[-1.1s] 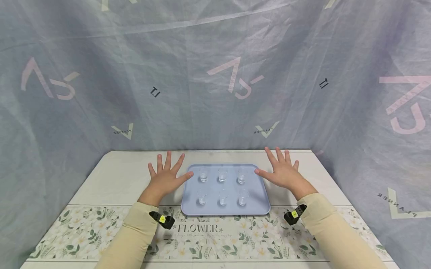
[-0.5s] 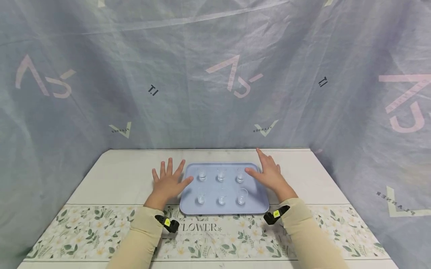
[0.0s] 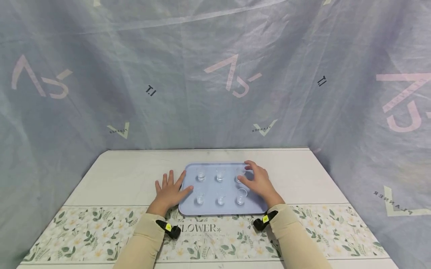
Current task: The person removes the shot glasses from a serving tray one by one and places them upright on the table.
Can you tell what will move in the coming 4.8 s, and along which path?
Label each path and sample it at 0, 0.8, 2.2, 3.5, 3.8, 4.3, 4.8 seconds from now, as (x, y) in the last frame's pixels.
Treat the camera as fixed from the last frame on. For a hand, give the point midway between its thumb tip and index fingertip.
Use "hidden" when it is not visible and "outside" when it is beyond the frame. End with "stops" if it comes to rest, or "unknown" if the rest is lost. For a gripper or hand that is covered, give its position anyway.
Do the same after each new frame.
clear shot glass: (239, 176) (241, 173) (250, 170) (294, 165) (297, 167) (295, 169) (295, 170)
right hand: (242, 169) (240, 173) (248, 169) (294, 163) (297, 164) (296, 167) (289, 160)

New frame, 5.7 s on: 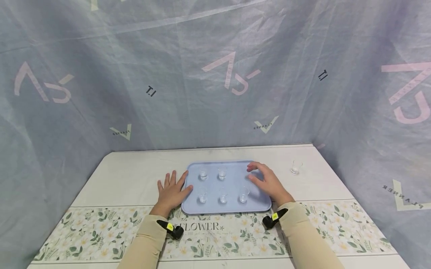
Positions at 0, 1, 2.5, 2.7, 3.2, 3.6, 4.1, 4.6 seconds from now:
clear shot glass: (243, 196) (243, 196) (246, 190) (250, 186) (267, 175) (275, 169) (280, 167) (279, 168)
right hand: (249, 171) (240, 188) (245, 192) (249, 187) (264, 175) (274, 169) (281, 167) (281, 167)

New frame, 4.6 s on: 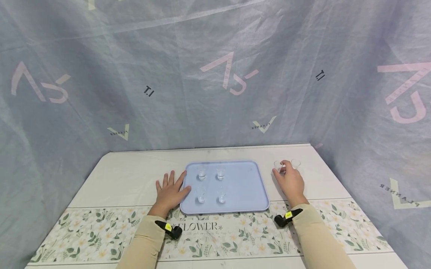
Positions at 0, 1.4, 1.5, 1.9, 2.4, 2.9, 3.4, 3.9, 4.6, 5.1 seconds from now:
clear shot glass: (220, 174) (220, 174) (220, 174) (220, 174) (220, 174) (220, 174) (220, 171) (222, 170) (246, 172) (268, 174)
right hand: (279, 167) (259, 158) (254, 159) (238, 162) (227, 166) (222, 170) (220, 171) (222, 170) (244, 172) (267, 174)

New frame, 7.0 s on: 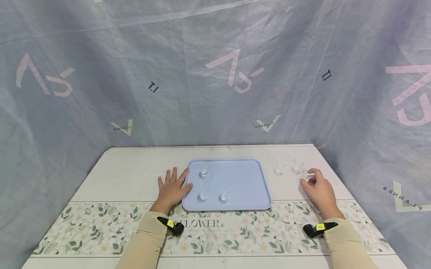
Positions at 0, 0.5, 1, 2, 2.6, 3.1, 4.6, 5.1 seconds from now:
clear shot glass: (223, 194) (223, 194) (223, 194) (223, 194) (223, 194) (224, 193) (268, 179) (283, 174)
right hand: (307, 176) (308, 170) (275, 164) (234, 178) (226, 189) (223, 192) (265, 178) (281, 172)

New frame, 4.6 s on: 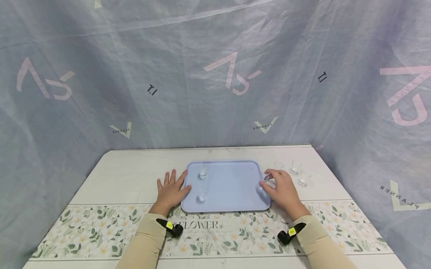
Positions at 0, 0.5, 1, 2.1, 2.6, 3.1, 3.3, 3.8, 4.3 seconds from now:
clear shot glass: (267, 179) (281, 175) (286, 175) (284, 180) stops
right hand: (264, 178) (279, 173) (287, 174) (285, 177) (285, 175) (278, 167) (267, 165) (236, 165) (213, 168)

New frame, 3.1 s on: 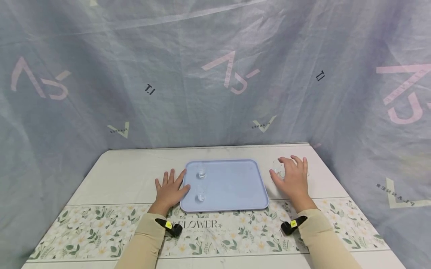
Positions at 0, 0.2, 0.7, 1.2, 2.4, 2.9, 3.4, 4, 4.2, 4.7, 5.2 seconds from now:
clear shot glass: (201, 173) (201, 173) (201, 173) (201, 173) (202, 169) (206, 170) (224, 172) (264, 176) (280, 177) (310, 181) (312, 190)
right hand: (276, 165) (265, 164) (234, 164) (212, 167) (200, 170) (205, 170) (223, 172) (262, 175) (278, 177) (308, 182) (310, 189)

